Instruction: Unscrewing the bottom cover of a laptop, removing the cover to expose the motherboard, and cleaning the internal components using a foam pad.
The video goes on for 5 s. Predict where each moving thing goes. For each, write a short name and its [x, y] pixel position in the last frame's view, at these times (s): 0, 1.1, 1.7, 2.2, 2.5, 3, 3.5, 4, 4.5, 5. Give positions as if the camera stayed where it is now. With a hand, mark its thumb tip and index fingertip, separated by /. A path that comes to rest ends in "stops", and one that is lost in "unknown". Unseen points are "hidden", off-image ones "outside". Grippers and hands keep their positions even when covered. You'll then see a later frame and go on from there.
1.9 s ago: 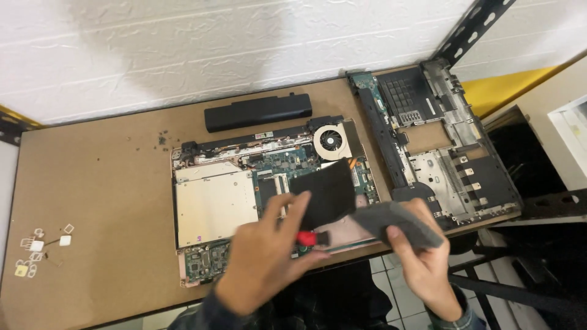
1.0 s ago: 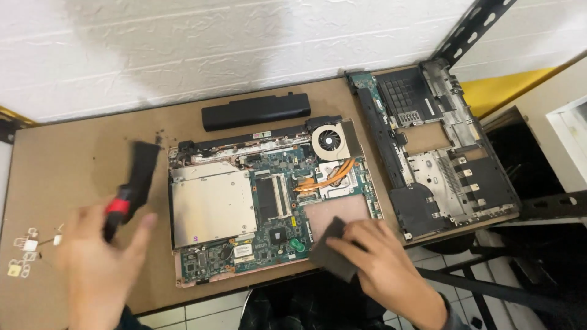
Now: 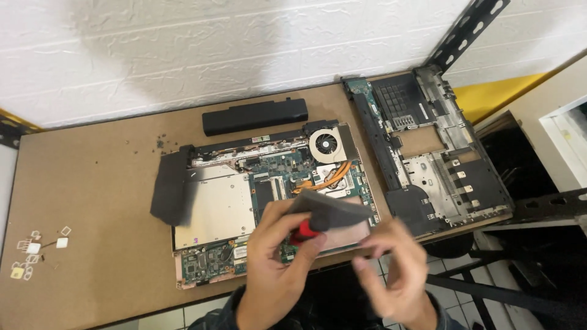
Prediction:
dark gray foam pad: [332, 210] [118, 199] [159, 196] [203, 236] [199, 203] [274, 249] [193, 213] [204, 234] [243, 252] [224, 265]
red and black screwdriver: [307, 229] [435, 183] [426, 188] [421, 189] stops
left hand: [327, 237]/[329, 219] [117, 188]/[120, 193] [161, 197]/[159, 190] [193, 241]/[216, 231] [187, 212]/[197, 179] [261, 254]/[278, 237] [173, 226]/[189, 198] [217, 246]/[208, 219] [275, 273]/[260, 247] [234, 284]/[231, 252]
right hand: [357, 258]/[361, 250] [415, 209]/[411, 209] [405, 203]/[399, 204] stops

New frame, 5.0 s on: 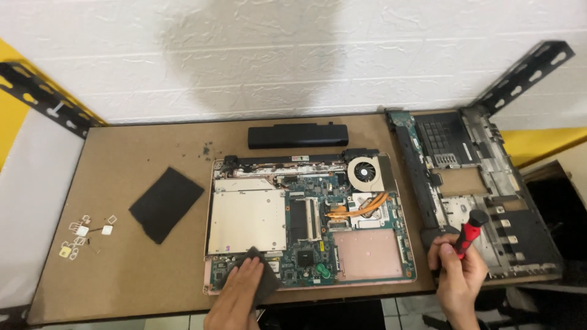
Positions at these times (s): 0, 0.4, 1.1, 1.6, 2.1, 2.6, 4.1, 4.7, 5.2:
dark gray foam pad: [257, 276] [303, 272] [181, 181] [219, 163] [247, 150] [276, 168] [334, 173] [359, 160] [372, 170]
left hand: [263, 297]/[265, 264] [327, 298]/[317, 263] [180, 191]/[143, 165] [195, 195]/[229, 158] [229, 169]/[237, 118] [247, 164]/[276, 160] [321, 165]/[333, 167] [339, 155]/[359, 146] [352, 168]/[382, 168]

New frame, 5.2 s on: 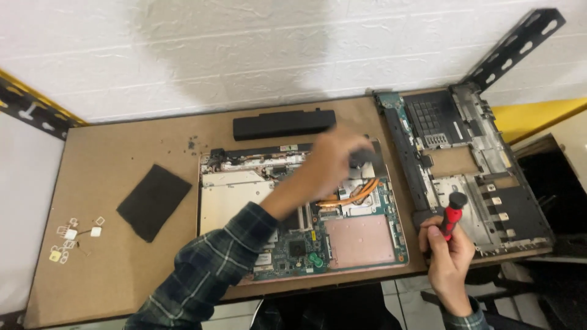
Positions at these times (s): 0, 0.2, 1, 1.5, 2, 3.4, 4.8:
dark gray foam pad: [361, 158] [362, 168] [359, 132] [387, 192] [358, 158] [362, 168] [358, 148]
left hand: [341, 157]/[371, 156] [351, 155]/[367, 149] [350, 132]/[367, 121] [371, 185]/[385, 185] [349, 154]/[370, 152] [338, 161]/[363, 152] [347, 153]/[379, 131]

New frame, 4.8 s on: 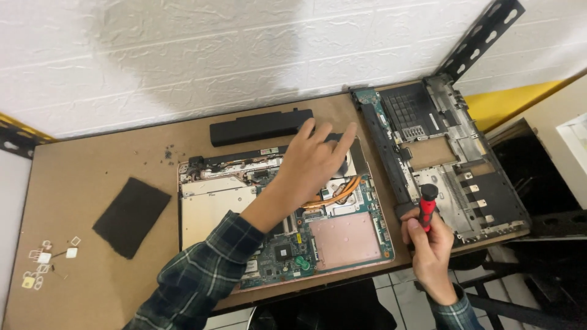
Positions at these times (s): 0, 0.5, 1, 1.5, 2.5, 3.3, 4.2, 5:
dark gray foam pad: [334, 145] [333, 124] [339, 146] [337, 143] [339, 151] [347, 148] [349, 184] [348, 180]
left hand: [324, 151]/[353, 127] [316, 132]/[334, 118] [327, 160]/[338, 163] [326, 156]/[329, 155] [331, 157]/[341, 157] [340, 152]/[349, 140] [333, 174]/[340, 181] [329, 174]/[340, 188]

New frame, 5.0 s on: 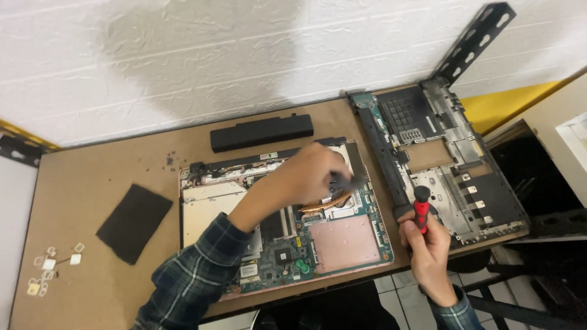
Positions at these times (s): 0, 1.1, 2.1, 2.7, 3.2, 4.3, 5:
dark gray foam pad: [345, 182] [348, 156] [377, 176] [366, 188] [370, 133] [337, 173] [333, 166]
left hand: [326, 178]/[337, 190] [329, 158]/[351, 154] [357, 172]/[373, 183] [349, 184]/[352, 191] [365, 162]/[365, 162] [335, 169]/[335, 172] [331, 188]/[335, 188]

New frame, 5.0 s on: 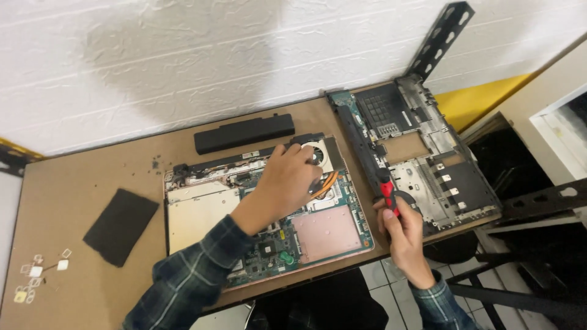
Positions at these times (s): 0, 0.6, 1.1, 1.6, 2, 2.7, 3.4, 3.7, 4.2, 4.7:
dark gray foam pad: [310, 160] [344, 161] [335, 161] [175, 167] [183, 169] [185, 174] [187, 174] stops
red and black screwdriver: [387, 191] [387, 190] [387, 190] [375, 183] [357, 180] [354, 180] [353, 180] [357, 180] [356, 178] [356, 165]
left hand: [310, 181]/[313, 181] [346, 171]/[341, 175] [314, 168]/[332, 173] [175, 166]/[179, 155] [171, 173]/[182, 163] [175, 175]/[184, 166] [177, 174]/[189, 168] stops
right hand: [387, 210]/[374, 212] [387, 210]/[374, 212] [388, 210]/[374, 212] [384, 201]/[370, 203] [377, 197]/[378, 194] [377, 195]/[376, 188] [373, 190]/[372, 182] [377, 190]/[376, 181] [379, 185]/[377, 180] [368, 185]/[371, 175]

